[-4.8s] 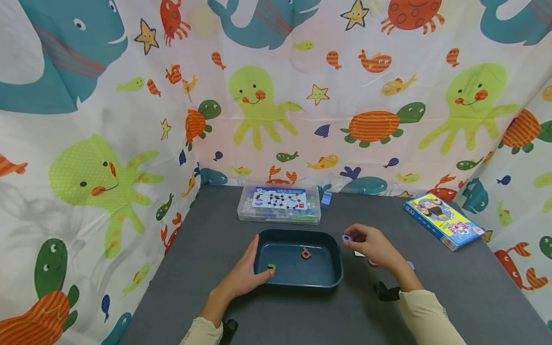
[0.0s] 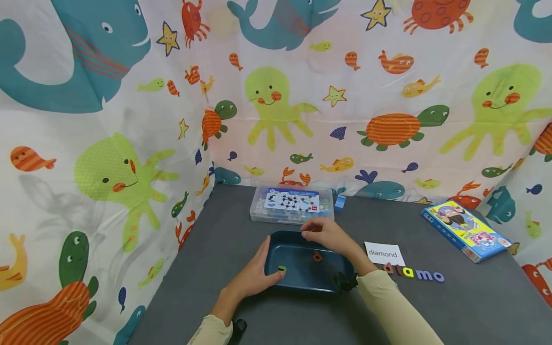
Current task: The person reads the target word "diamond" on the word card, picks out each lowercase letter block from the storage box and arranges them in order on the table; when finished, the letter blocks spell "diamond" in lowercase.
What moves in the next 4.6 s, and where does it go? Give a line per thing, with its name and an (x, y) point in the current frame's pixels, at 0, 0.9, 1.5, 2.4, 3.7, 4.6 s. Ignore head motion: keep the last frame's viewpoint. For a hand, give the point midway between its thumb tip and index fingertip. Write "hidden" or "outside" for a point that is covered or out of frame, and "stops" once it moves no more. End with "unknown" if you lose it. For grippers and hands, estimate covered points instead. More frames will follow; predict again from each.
green letter n block: (282, 268) (282, 268) (282, 269) (288, 261) (328, 242) (356, 243)
right hand: (303, 232) (286, 256) (285, 269) (291, 258) (328, 241) (356, 242)

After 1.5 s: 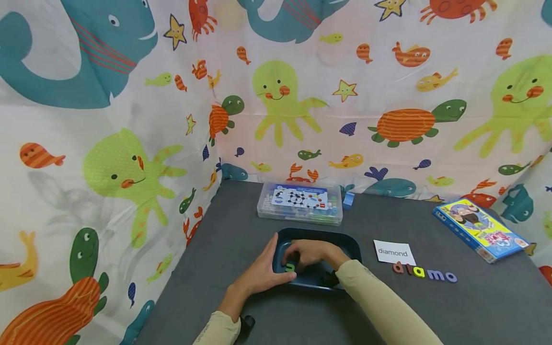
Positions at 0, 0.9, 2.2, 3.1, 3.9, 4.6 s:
green letter n block: (290, 267) (296, 259) (337, 241) (366, 242) (404, 246) (433, 257)
right hand: (292, 267) (299, 256) (337, 239) (366, 241) (402, 244) (432, 254)

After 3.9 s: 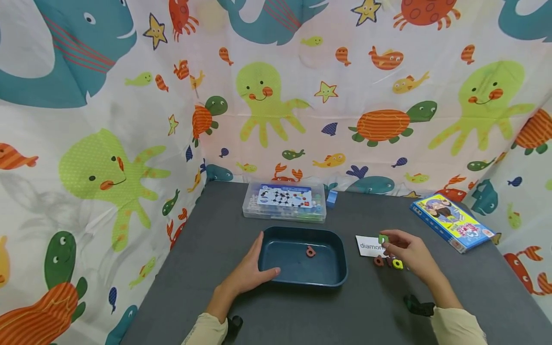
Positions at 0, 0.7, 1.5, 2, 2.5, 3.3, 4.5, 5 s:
green letter n block: (383, 240) (410, 250) (431, 273) (434, 274) (441, 266) (438, 267) hidden (441, 271)
right hand: (381, 238) (409, 247) (434, 260) (432, 271) (444, 264) (442, 268) (395, 214) (364, 207)

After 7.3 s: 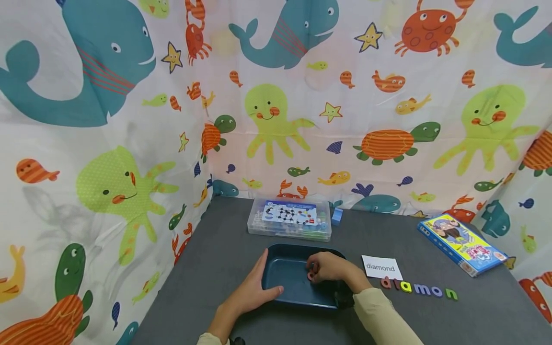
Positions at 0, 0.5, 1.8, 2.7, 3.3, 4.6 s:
red letter d block: (311, 275) (312, 277) (318, 262) (348, 260) (383, 263) hidden
right hand: (311, 274) (313, 277) (320, 263) (346, 258) (381, 258) unknown

